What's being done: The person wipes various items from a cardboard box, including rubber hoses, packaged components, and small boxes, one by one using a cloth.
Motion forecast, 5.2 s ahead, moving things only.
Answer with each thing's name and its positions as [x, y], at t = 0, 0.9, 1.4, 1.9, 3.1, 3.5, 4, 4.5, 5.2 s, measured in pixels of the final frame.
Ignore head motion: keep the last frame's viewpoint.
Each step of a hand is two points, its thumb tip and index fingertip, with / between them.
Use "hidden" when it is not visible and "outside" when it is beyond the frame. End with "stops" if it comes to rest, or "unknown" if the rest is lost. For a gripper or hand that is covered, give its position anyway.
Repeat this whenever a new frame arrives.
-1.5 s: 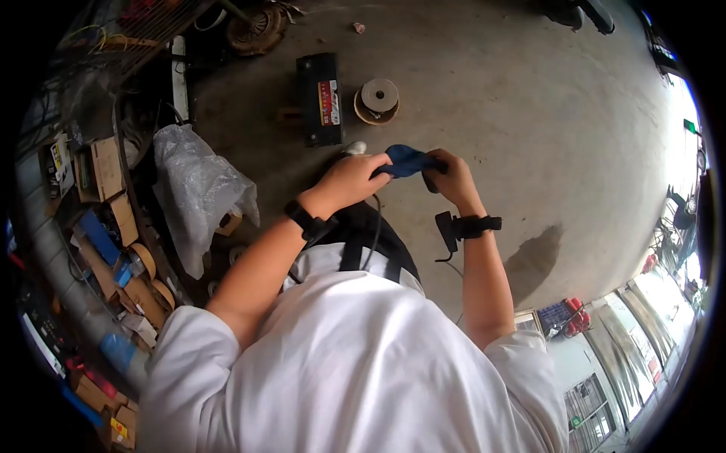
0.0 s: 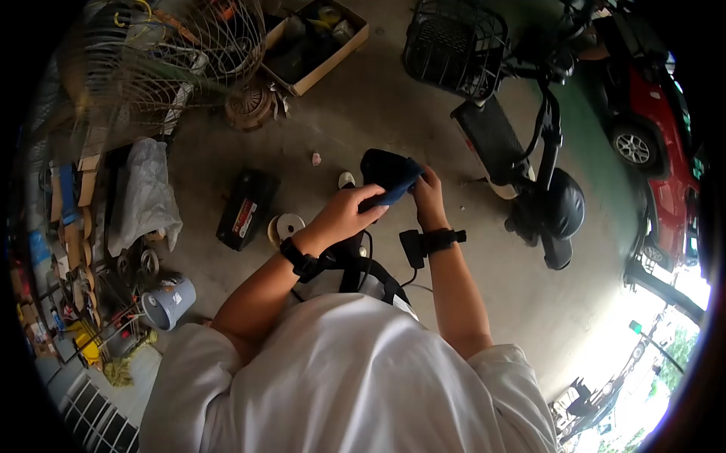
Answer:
dark blue cloth: [389, 176] [310, 181] [309, 186] [307, 189] [321, 219] [338, 233] [319, 267] [361, 243] [387, 202]
open cardboard box: [312, 43] [312, 43] hidden hidden [345, 130] [347, 156] [337, 189] [343, 184] [343, 184]
left hand: [386, 208]/[385, 194] [309, 163]/[307, 167] unknown
right hand: [412, 171]/[407, 166] [336, 106]/[339, 105] unknown

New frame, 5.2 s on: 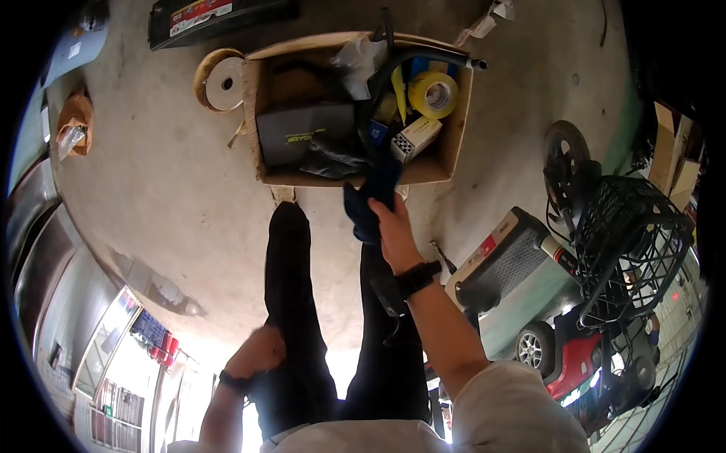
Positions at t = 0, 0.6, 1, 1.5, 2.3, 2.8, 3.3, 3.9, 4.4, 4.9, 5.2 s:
dark blue cloth: [371, 202] [334, 174] stops
yellow tape roll: [433, 94] [432, 91] [413, 114] [329, 176] [319, 123] [324, 128] [316, 143] [316, 139] [312, 136] [310, 148] [307, 136]
left hand: [277, 353]/[278, 354] [339, 261]/[343, 243] [327, 238]/[327, 215] [328, 199]/[315, 174] [325, 135]/[311, 111] [326, 144]/[313, 119] [322, 144]/[316, 122] [322, 136]/[316, 117] [315, 131]/[316, 122] [311, 137]/[311, 129] [311, 136]/[311, 128]
right hand: [372, 201]/[376, 187] [418, 96]/[431, 92] [411, 116]/[413, 115] [363, 168]/[363, 149] [360, 114]/[363, 110] [345, 119]/[343, 105] [332, 133]/[334, 125] [332, 135]/[330, 130] [330, 128]/[332, 128] [324, 140]/[322, 129] [330, 137]/[327, 126]

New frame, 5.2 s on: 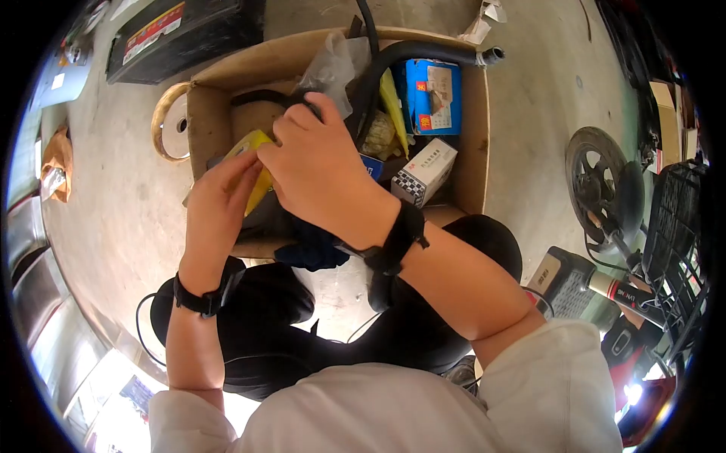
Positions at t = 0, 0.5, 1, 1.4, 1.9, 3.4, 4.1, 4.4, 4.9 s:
dark blue cloth: [312, 249] [312, 249] [312, 249] [312, 249] [312, 249] [360, 91] [390, 35] [354, 32] [234, 43]
yellow tape roll: [250, 170] [255, 174] [253, 186] [275, 204] [270, 187] [93, 155] [178, 212] [187, 214] [178, 221]
left hand: [255, 169]/[256, 158] [256, 171]/[257, 159] [248, 159]/[253, 151] [266, 186]/[271, 175] [257, 170]/[264, 160] [73, 154]/[67, 139] [187, 218]/[170, 202] [194, 221]/[181, 205] [240, 83]/[250, 51]
right hand: [284, 166]/[277, 148] [282, 171]/[273, 157] [268, 155]/[268, 154] [280, 177]/[288, 182] [279, 153]/[276, 149] [413, 38]/[402, 22] outside outside outside

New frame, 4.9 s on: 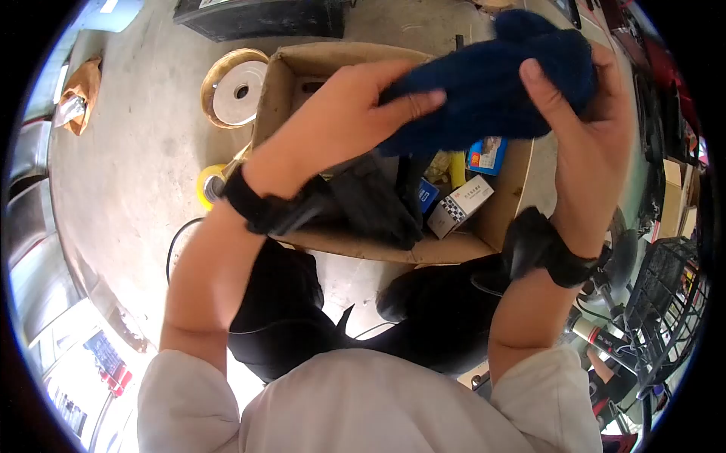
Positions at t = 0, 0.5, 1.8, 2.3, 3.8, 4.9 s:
dark blue cloth: [493, 91] [496, 132] [444, 159] [446, 197] [470, 120] [371, 178]
black gloves: [377, 200] hidden [396, 153] [399, 127] [386, 167] [350, 80]
left hand: [425, 97]/[423, 67] [476, 174]/[482, 122] [400, 181]/[391, 145] [387, 148]/[380, 106] [363, 231]/[389, 124] [337, 150]/[368, 125]
right hand: [532, 75]/[556, 42] [473, 131]/[482, 106] [418, 136]/[426, 104] [391, 167]/[399, 104] [450, 106]/[450, 79] [352, 188]/[361, 128]

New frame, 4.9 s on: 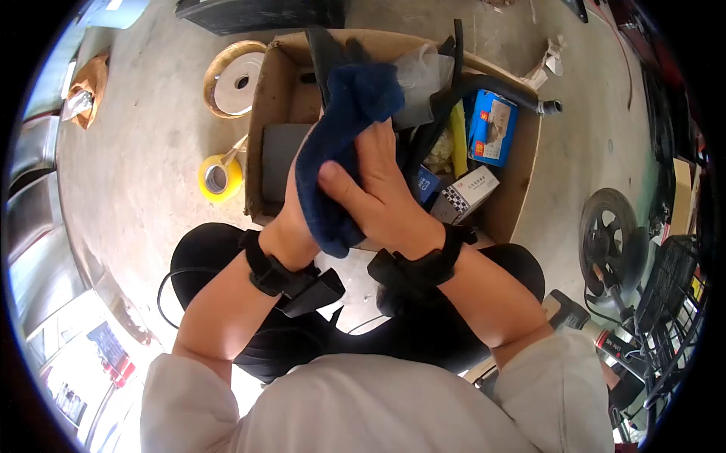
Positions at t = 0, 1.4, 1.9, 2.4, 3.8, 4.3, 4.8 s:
dark blue cloth: [340, 142] [456, 126] [440, 131] [397, 150] [301, 119] [365, 165] [453, 94]
black gloves: [332, 54] [370, 127] [343, 121] [332, 93] [298, 51] [346, 65] [205, 89]
left hand: [312, 120]/[349, 97] [345, 114]/[364, 87] [308, 96]/[331, 66] [321, 125]/[322, 59] [323, 158]/[310, 103] [364, 129]/[374, 83] [205, 80]/[208, 79]
right hand: [328, 158]/[339, 98] [428, 100]/[409, 73] [429, 102]/[391, 72] [398, 72]/[364, 80] [355, 157]/[323, 147] [390, 122]/[389, 85] [492, 77]/[473, 51]

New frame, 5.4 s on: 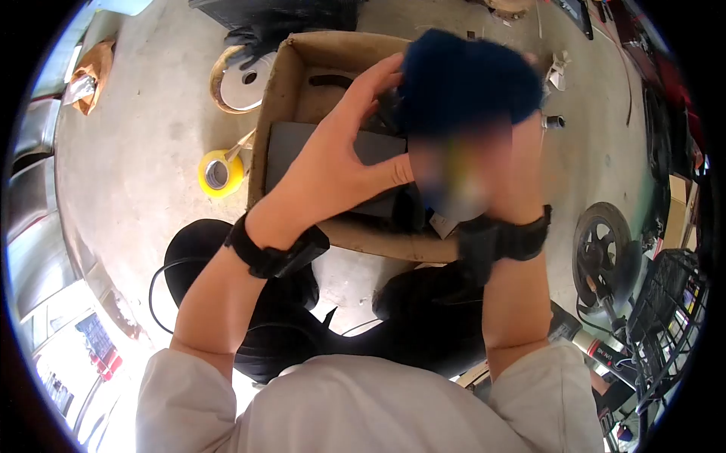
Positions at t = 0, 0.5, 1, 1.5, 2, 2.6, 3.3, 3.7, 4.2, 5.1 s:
dark blue cloth: [467, 88] [425, 128] [438, 112] [571, 117] [530, 105] [445, 95] [527, 90] [391, 111] [353, 163] [569, 105]
thick black rubber hose: [533, 114] [533, 114] [533, 114] [533, 114] [444, 136] [466, 122] [459, 83] [397, 32] [245, 111] [206, 70]
left hand: [416, 132]/[404, 72] [413, 155]/[410, 143] [425, 149]/[431, 133] [410, 179]/[399, 148] [438, 157]/[417, 142] [427, 184]/[424, 128] [401, 144]/[390, 116] [318, 91]/[320, 67] [153, 30]/[175, 36] [130, 99]/[138, 90]
right hand: [456, 99]/[446, 62] [372, 136]/[361, 118] [423, 109]/[396, 89] [604, 134]/[591, 99] [582, 124]/[577, 93] [510, 91]/[490, 59] [510, 90]/[518, 56] [365, 138]/[360, 102] [367, 170]/[354, 145] [546, 144]/[557, 111]

